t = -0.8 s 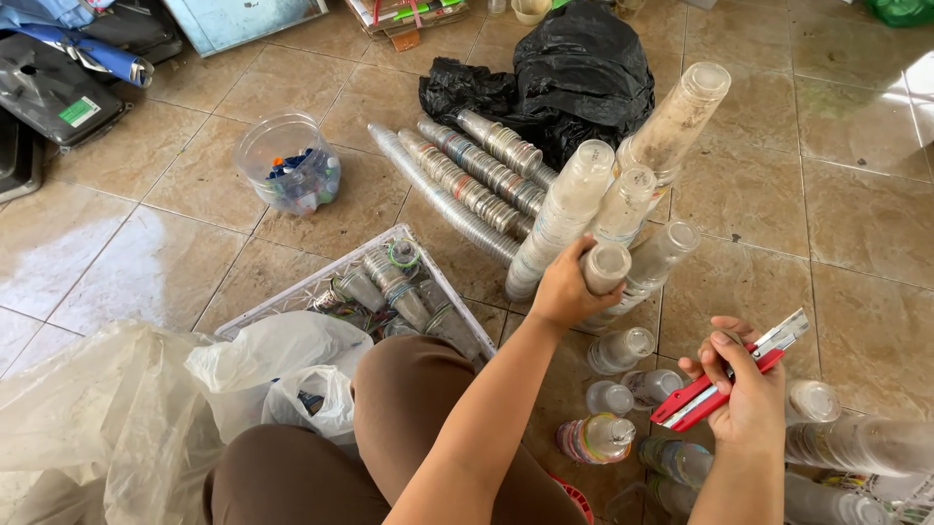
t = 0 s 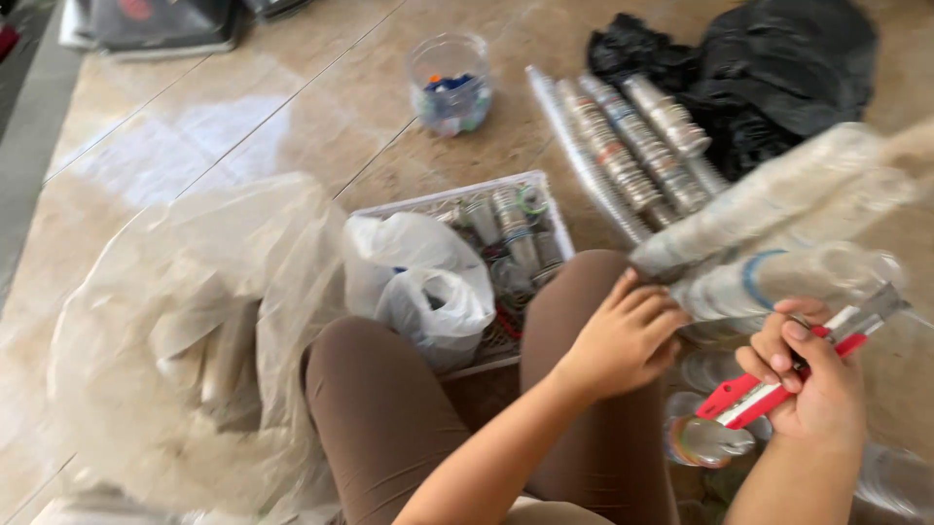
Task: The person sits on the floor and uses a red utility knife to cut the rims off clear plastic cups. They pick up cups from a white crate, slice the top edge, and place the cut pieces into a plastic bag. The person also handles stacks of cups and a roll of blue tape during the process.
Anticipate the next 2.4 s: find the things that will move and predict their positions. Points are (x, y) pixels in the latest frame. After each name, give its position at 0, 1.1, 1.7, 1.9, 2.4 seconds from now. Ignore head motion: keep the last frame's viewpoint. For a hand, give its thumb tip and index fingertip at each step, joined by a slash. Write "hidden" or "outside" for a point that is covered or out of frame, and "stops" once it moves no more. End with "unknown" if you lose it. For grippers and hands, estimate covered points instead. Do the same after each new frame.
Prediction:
red utility knife: (800, 365) (587, 229) (594, 235) (569, 252) (534, 249)
left hand: (672, 342)/(683, 313) (514, 422)/(516, 382) (552, 323)/(539, 309) (546, 329)/(530, 320) unknown
right hand: (794, 334)/(792, 311) (563, 208)/(561, 197) (565, 213)/(567, 202) (542, 221)/(545, 216) (509, 213)/(509, 213)

